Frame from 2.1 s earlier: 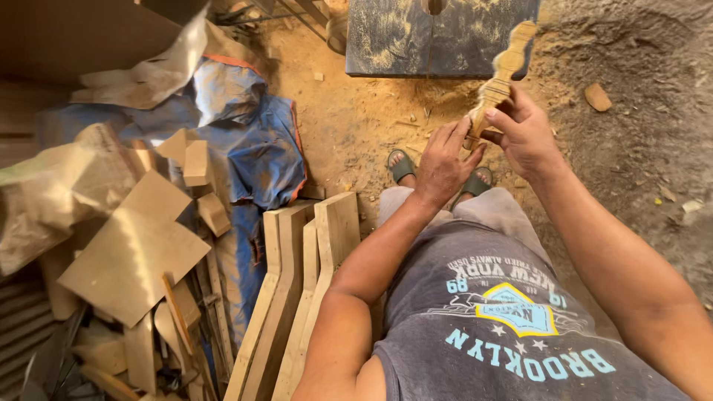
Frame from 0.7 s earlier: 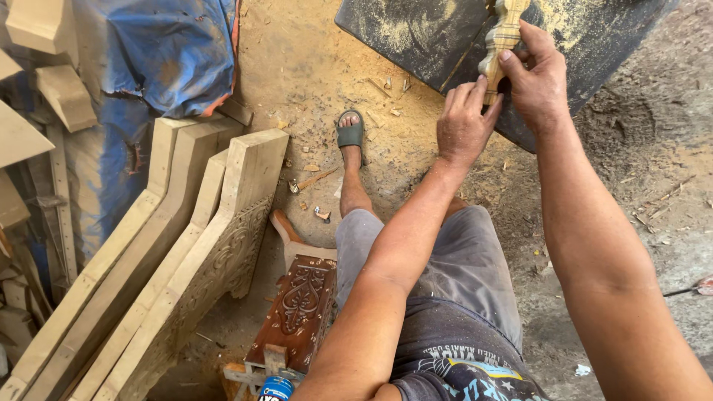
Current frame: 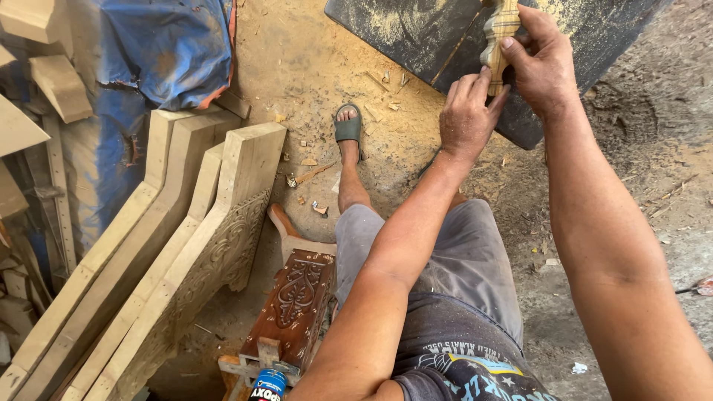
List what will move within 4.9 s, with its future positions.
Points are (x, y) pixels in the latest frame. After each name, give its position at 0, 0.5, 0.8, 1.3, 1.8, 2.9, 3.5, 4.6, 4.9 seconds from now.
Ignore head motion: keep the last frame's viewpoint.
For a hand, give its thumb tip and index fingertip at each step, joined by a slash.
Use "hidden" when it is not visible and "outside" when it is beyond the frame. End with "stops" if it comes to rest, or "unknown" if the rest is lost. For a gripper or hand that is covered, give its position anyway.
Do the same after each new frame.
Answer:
wavy carved wooden spindle: (504, 22) (502, 24) (501, 28) (503, 25) (527, 48) (579, 80) (579, 80) (546, 120) (605, 387)
left hand: (507, 91)/(488, 69) (506, 92)/(486, 69) (504, 94)/(484, 73) (499, 93)/(483, 69) (489, 124)/(483, 97) outside (454, 382)/(461, 356) (495, 158)/(492, 140) (522, 335)/(564, 337)
right hand: (503, 43)/(509, 7) (502, 43)/(512, 7) (501, 44)/(509, 9) (503, 43)/(513, 8) (541, 130)/(570, 102) outside outside outside outside

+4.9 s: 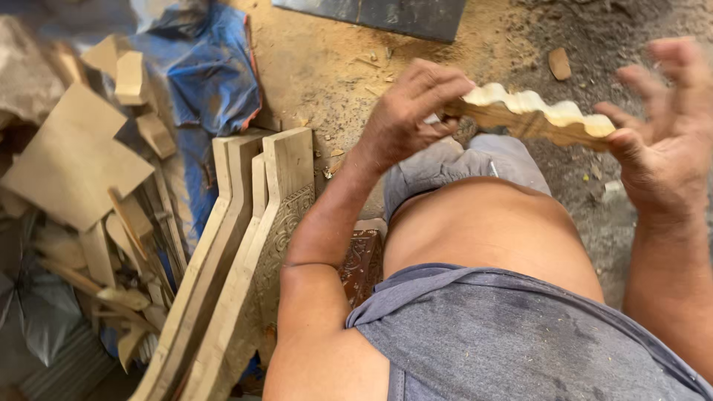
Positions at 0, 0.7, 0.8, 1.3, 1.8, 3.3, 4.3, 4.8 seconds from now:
wavy carved wooden spindle: (533, 118) (563, 120) (564, 116) (431, 57) outside outside stops
left hand: (460, 121)/(471, 87) (497, 135)/(487, 119) (494, 133)/(482, 115) (371, 72)/(366, 54) (370, 26)/(363, 10) outside stops
right hand: (621, 131)/(677, 56) (590, 141)/(588, 98) (587, 140)/(585, 94) (455, 73)/(457, 49) (392, 9)/outside outside stops

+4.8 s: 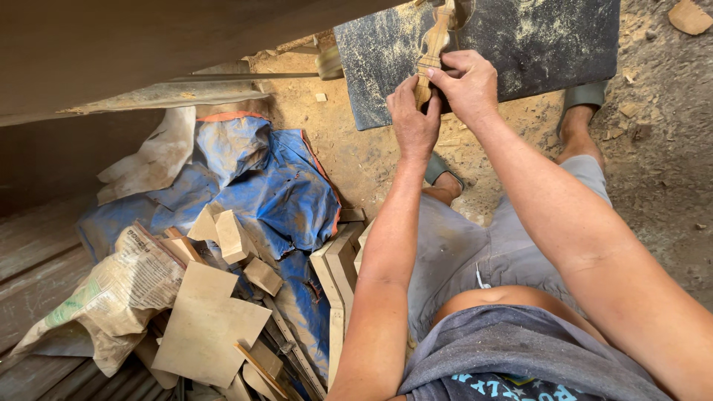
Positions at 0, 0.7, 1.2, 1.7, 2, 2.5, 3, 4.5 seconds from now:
wavy carved wooden spindle: (433, 51) (428, 51) (423, 51) (421, 54) (430, 56) (415, 59) (421, 57) (441, 22)
left hand: (435, 95)/(416, 76) (440, 91)/(418, 78) (443, 89)/(416, 80) (446, 85)/(420, 83) (461, 88)/(434, 84) (440, 94)/(414, 82) (435, 100)/(414, 80) (393, 89)/(379, 79)
right hand: (431, 72)/(442, 59) (429, 72)/(438, 56) (428, 73)/(436, 55) (427, 73)/(433, 55) (430, 88)/(446, 54) (417, 84)/(426, 54) (422, 79)/(432, 54) (447, 38)/(430, 19)

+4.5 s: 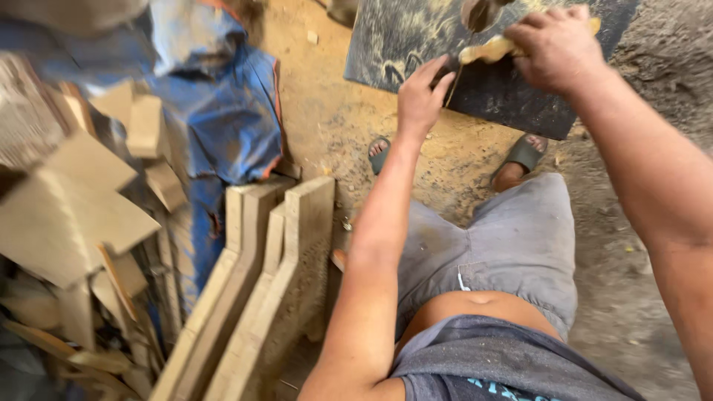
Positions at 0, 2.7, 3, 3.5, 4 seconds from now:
wavy carved wooden spindle: (518, 41) (496, 3) (500, 2) (515, 125) (521, 302)
left hand: (447, 72)/(439, 55) (453, 29)/(451, 23) (455, 27)/(454, 23) (496, 211)/(489, 152) (441, 343)/(479, 267)
right hand: (513, 59)/(513, 32) (524, 8)/outside (522, 18)/outside (489, 143)/(534, 132) (589, 359)/(614, 297)

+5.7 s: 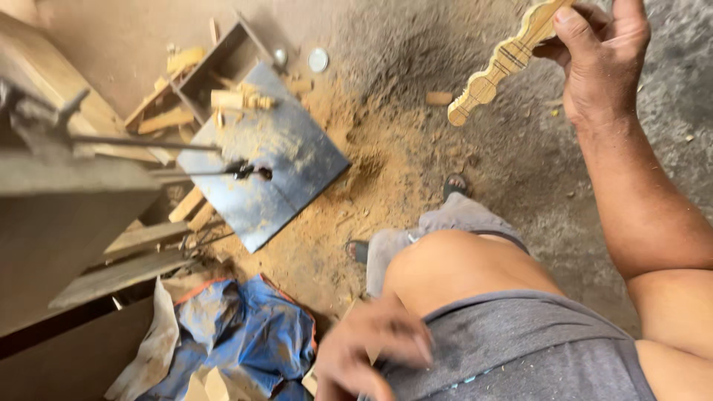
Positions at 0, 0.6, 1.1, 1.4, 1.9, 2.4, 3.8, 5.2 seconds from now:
wavy carved wooden spindle: (510, 58) outside outside outside outside outside hidden hidden
wooden leg with square block end: (241, 100) (241, 100) (241, 100) (241, 100) (241, 100) (241, 100) (241, 100) (331, 240)
left hand: (372, 372)/(400, 334) (521, 259)/(509, 246) (500, 99)/(484, 94) (415, 67)/(409, 73) (426, 144)/(422, 153) (502, 203)/(502, 212) (396, 254)/(395, 254) (303, 269)/(298, 253)
right hand: (562, 14)/outside outside outside outside outside (628, 30)/(620, 31) (248, 73)/(248, 55) (344, 242)/(332, 233)

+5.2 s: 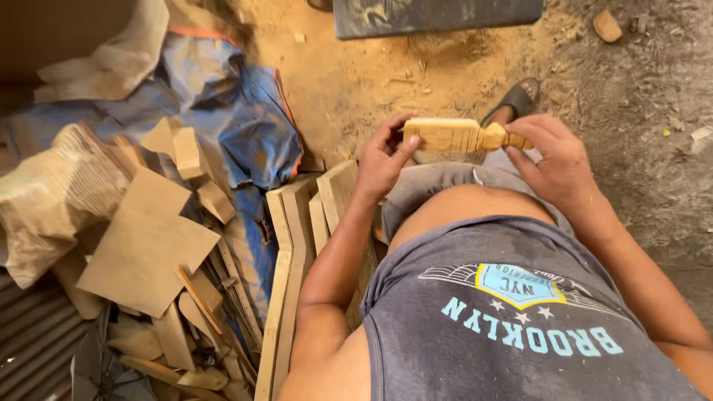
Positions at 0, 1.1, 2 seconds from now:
wooden leg with square block end: (466, 136) outside outside
left hand: (418, 147)/(415, 124) (412, 7)/outside outside
right hand: (513, 153)/(514, 133) outside outside

